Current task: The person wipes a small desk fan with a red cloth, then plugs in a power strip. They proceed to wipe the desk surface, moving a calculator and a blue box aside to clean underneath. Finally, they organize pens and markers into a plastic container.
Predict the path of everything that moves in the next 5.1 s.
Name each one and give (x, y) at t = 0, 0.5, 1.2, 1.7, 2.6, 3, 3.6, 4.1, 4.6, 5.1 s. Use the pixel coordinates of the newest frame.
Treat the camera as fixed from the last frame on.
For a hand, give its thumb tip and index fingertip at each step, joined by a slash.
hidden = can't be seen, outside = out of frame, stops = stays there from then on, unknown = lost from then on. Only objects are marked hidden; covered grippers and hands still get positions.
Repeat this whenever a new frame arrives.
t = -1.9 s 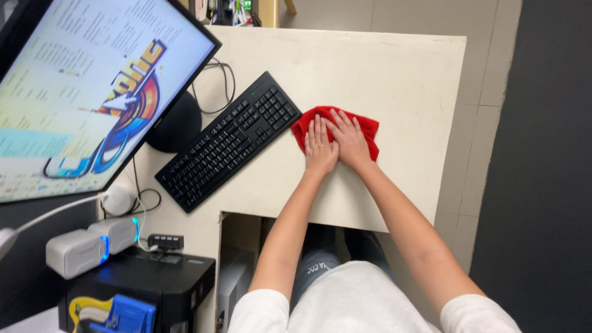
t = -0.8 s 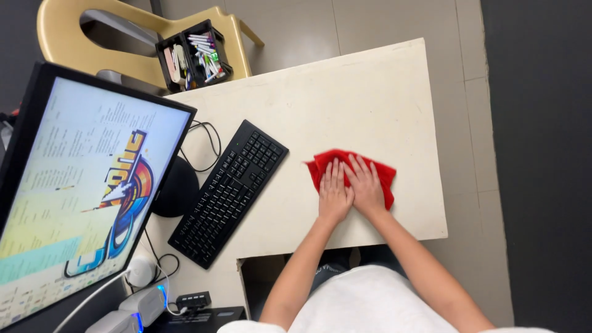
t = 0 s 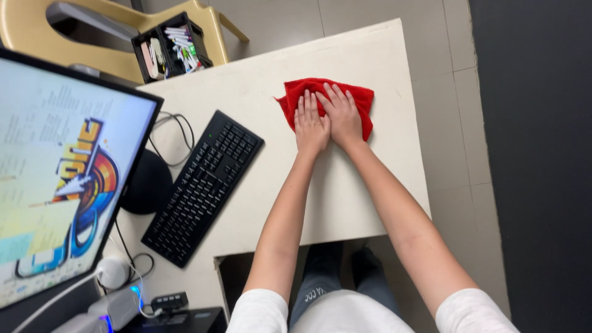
red cloth: (327, 107) (362, 211) (366, 151) (369, 88) (373, 213) (366, 186) (340, 61) (324, 35) (352, 65) (310, 72)
left hand: (325, 116)/(309, 94) (361, 216)/(349, 194) (363, 159)/(350, 135) (366, 99)/(357, 73) (372, 219)/(362, 196) (364, 193)/(352, 170) (340, 72)/(322, 52) (321, 41)/(300, 30) (365, 77)/(337, 83) (327, 76)/(301, 90)
right hand: (323, 112)/(319, 91) (359, 218)/(356, 198) (362, 159)/(360, 136) (361, 93)/(365, 69) (370, 220)/(370, 198) (365, 196)/(362, 173) (341, 67)/(332, 43) (322, 36)/(309, 19) (360, 67)/(339, 61) (321, 73)/(295, 73)

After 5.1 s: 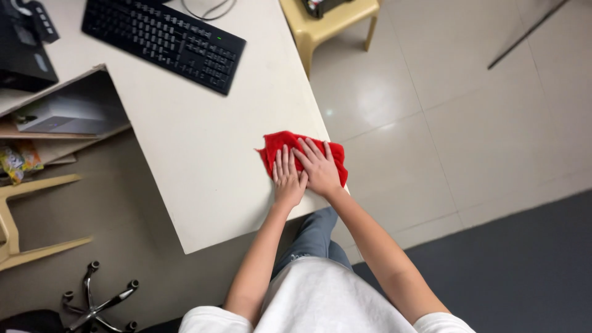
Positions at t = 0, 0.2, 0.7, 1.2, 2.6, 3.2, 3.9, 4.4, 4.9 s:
red cloth: (302, 158) (291, 122) (269, 60) (293, 126) (213, 147) (202, 142) (258, 82) (259, 78) (183, 31)
black keyboard: (164, 39) (164, 39) (164, 39) (164, 39) (164, 39) (164, 39) (161, 45) (151, 32) (117, 35)
left hand: (305, 172)/(290, 151) (296, 133)/(280, 111) (274, 70)/(257, 50) (304, 140)/(282, 121) (223, 146)/(201, 157) (210, 143)/(188, 149) (220, 98)/(222, 100) (201, 83)/(210, 80) (140, 99)/(142, 93)
right hand: (298, 171)/(295, 147) (288, 132)/(284, 108) (265, 65)/(259, 43) (294, 138)/(285, 115) (218, 152)/(196, 152) (205, 144)/(184, 141) (264, 93)/(244, 78) (259, 92)/(238, 78) (169, 46)/(151, 36)

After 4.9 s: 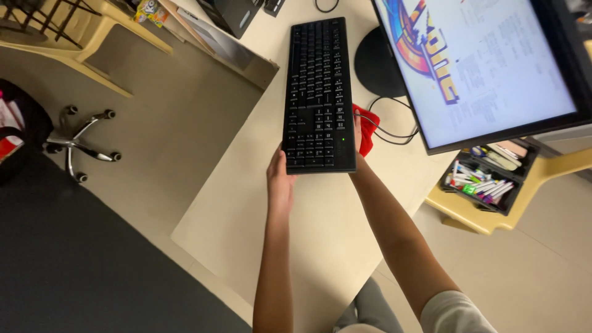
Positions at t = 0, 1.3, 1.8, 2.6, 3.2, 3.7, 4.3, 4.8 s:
red cloth: (361, 130) (341, 117) (339, 95) (362, 160) (374, 195) (408, 138) (404, 198) (434, 224)
black keyboard: (319, 93) (283, 94) (279, 86) (307, 130) (318, 125) (322, 120) (347, 116) (349, 113)
left hand: (280, 152)/(285, 141) (253, 177)/(258, 162) (253, 169)/(258, 155) (277, 211)/(284, 194) (294, 204)/(301, 185) (293, 197)/(305, 188) (337, 183)/(351, 178) (364, 197)/(375, 197)
right hand: (339, 123)/(338, 108) (318, 117)/(322, 94) (315, 94)/(320, 71) (351, 165)/(360, 142) (363, 199)/(377, 178) (407, 146)/(421, 127) (406, 213)/(415, 193) (449, 232)/(447, 222)

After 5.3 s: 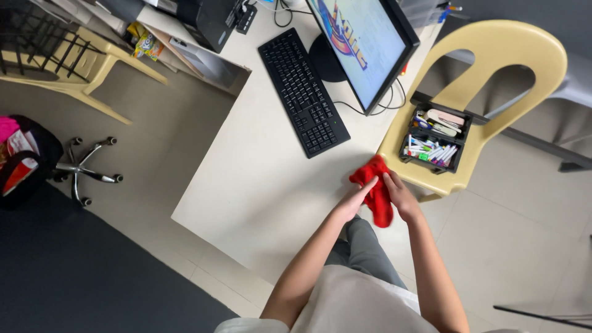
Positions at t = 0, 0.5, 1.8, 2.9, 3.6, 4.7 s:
red cloth: (374, 188) (384, 186) (335, 164) stops
small gray square container: hidden hidden outside outside outside (472, 72)
translucent divided pen organizer: (423, 12) (423, 12) (423, 12) outside outside (499, 91)
left hand: (373, 180)/(375, 178) (373, 182)/(371, 165) (413, 155)/(415, 148) outside (387, 6)/(382, 4) (452, 108)/(447, 108)
right hand: (388, 175)/(383, 170) (402, 194)/(399, 186) (414, 151)/(413, 144) outside outside (547, 73)/(536, 52)

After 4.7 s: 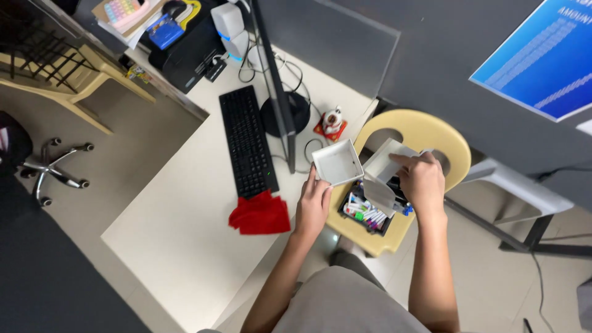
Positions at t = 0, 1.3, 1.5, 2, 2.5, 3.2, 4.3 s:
small gray square container: (337, 163) (144, 265) (148, 257) (146, 238) (142, 231) stops
translucent divided pen organizer: (388, 176) (171, 215) (173, 206) (157, 204) (139, 201) (165, 195) (129, 201)
bunch of red-capped markers: hidden (88, 276) (84, 257) (17, 245) outside outside (18, 237)
bunch of black markers: hidden hidden (168, 218) (154, 216) (149, 207) (155, 206) (155, 206)
left hand: (329, 187)/(326, 187) (155, 281)/(153, 279) (156, 275)/(156, 273) (147, 257)/(146, 257) (140, 243)/(138, 230) (158, 200)/(159, 185) (152, 228)/(153, 224)
right hand: (404, 173)/(394, 154) (178, 211)/(172, 202) (177, 203)/(173, 196) (167, 199)/(167, 196) (146, 231)/(142, 215) (145, 224)/(137, 212) (126, 233)/(119, 218)

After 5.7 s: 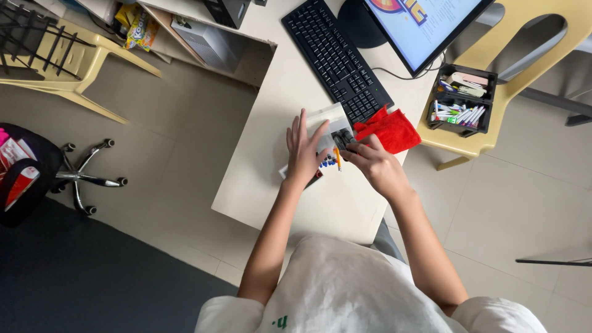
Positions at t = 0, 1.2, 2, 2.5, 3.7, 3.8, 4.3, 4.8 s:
translucent divided pen organizer: (330, 130) (323, 118) (316, 112) (314, 113) (319, 111) stops
bunch of black markers: (343, 140) (295, 181) stops
blue-capped marker: hidden (341, 134) (325, 135) (300, 179) stops
gray pen with dark tip: hidden (314, 144) (307, 137) (307, 139) (304, 149) (295, 162) (292, 172) (299, 173)
left hand: (328, 153)/(328, 121) (311, 122)/(315, 104) (302, 112)/(304, 95) (300, 113)/(302, 96) (306, 112)/(309, 96) stops
right hand: (359, 163)/(344, 151) (342, 150)/(335, 138) (341, 149)/(335, 136) (308, 181)/(298, 169) (315, 164)/(309, 152) (310, 173)/(302, 161) (306, 185)/(292, 175) (314, 150)/(306, 145)

